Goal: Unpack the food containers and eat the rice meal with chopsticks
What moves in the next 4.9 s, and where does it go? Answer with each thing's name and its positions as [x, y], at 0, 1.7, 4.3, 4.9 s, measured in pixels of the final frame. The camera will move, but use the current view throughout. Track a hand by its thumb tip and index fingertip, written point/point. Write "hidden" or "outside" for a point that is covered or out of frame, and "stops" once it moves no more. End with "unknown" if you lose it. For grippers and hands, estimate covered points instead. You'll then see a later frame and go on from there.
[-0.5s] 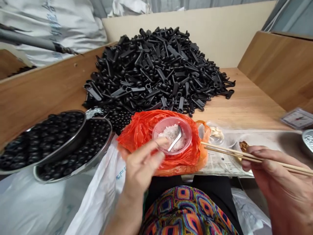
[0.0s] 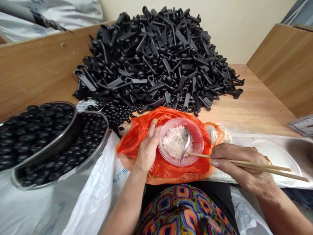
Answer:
pair of wooden chopsticks: [249, 165] hidden [254, 175] [220, 149]
metal spoon: [186, 144] [186, 144] [182, 124] [179, 128]
left hand: [154, 130]/[155, 121] [157, 134]/[161, 126] [173, 115]/[175, 112] [178, 122]/[179, 124]

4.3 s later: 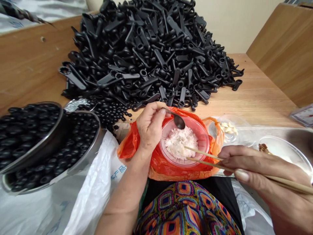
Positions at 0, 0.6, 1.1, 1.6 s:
pair of wooden chopsticks: [250, 172] [214, 145] [219, 147] [224, 150]
left hand: [165, 111]/[167, 108] [172, 118]/[173, 120] [169, 115]/[171, 120] [169, 115]/[170, 124]
right hand: [234, 173]/[225, 167] [198, 148]/[196, 150] unknown

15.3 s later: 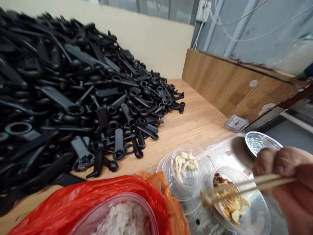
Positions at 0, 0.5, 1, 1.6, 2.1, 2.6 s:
pair of wooden chopsticks: hidden hidden outside outside [284, 225] [264, 215]

